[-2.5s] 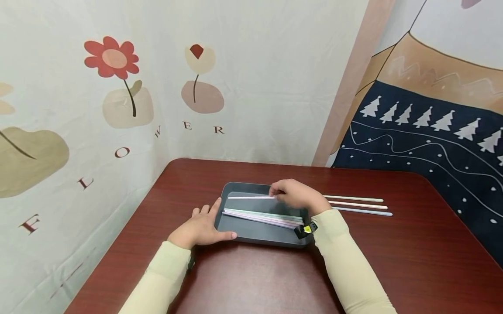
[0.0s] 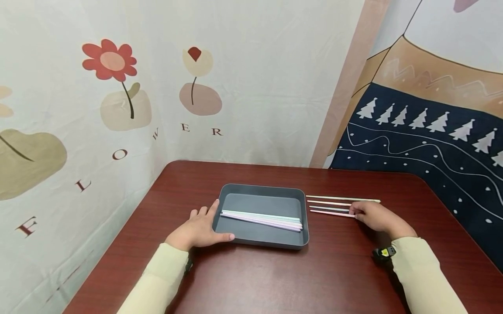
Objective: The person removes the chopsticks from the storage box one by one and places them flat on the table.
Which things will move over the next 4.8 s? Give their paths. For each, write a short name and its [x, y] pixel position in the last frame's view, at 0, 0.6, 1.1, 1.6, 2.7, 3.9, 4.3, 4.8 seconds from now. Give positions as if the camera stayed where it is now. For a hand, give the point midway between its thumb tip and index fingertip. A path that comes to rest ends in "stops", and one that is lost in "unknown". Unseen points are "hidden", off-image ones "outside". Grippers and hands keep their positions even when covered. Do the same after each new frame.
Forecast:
right hand: [346, 217] [347, 219] [338, 208] [298, 197] [256, 212] stops

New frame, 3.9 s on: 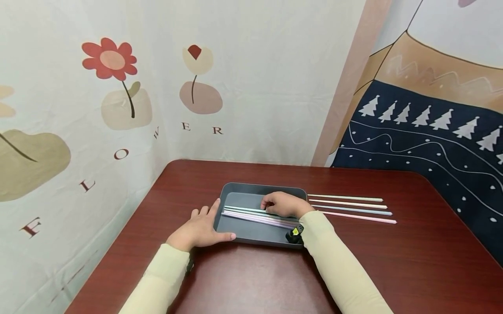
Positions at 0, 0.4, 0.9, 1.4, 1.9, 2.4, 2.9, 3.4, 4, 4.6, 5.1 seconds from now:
light green chopstick: [263, 210] [263, 210] [264, 207] [264, 207] [265, 203] [267, 199] [282, 197] [317, 201] [349, 211] [356, 220] [358, 222]
right hand: [257, 211] [257, 210] [259, 209] [260, 209] [260, 204] [264, 200] [280, 198] [315, 203] [347, 213] [353, 222] [355, 224]

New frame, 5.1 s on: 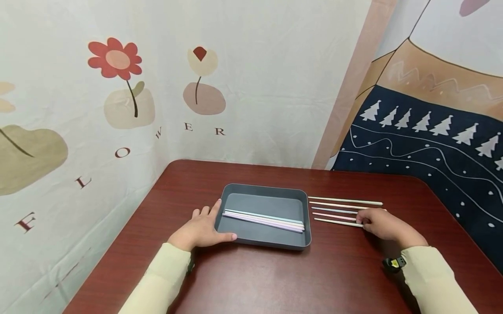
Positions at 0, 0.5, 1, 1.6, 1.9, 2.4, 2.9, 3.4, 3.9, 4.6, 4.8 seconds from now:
right hand: [356, 227] [355, 228] [356, 228] [355, 226] [345, 219] [313, 202] [274, 203] [257, 209] [254, 215] stops

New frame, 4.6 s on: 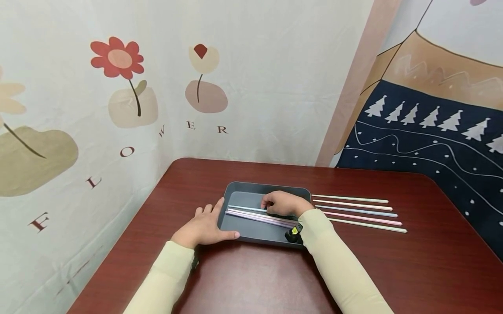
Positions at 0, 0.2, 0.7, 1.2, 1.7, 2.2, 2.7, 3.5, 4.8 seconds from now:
light blue chopstick: [267, 210] [267, 210] [267, 208] [267, 204] [271, 200] [289, 201] [323, 203] [363, 223] [364, 231]
right hand: [257, 211] [257, 210] [259, 209] [260, 205] [267, 199] [285, 201] [318, 204] [357, 224] [356, 232]

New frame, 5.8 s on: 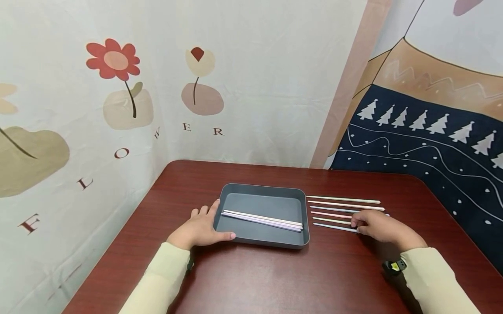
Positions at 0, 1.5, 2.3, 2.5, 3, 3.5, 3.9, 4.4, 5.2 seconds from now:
cream chopstick: [263, 217] [263, 217] [262, 217] [262, 217] [263, 211] [263, 211] [262, 208] [263, 205] [282, 206]
right hand: [349, 230] [268, 207] [254, 219] [254, 217] [254, 213] [255, 213] [255, 210] [256, 206] [275, 207]

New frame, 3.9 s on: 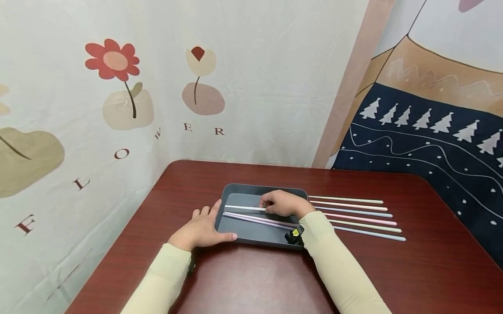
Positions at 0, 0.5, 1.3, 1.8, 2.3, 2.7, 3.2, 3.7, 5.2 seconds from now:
cream chopstick: [264, 208] [265, 205] [284, 207] [301, 210] [328, 215] [346, 223] [359, 233] [362, 237] [363, 238]
right hand: [256, 211] [257, 207] [277, 208] [295, 211] [323, 217] [340, 224] [351, 234] [355, 239] [354, 240]

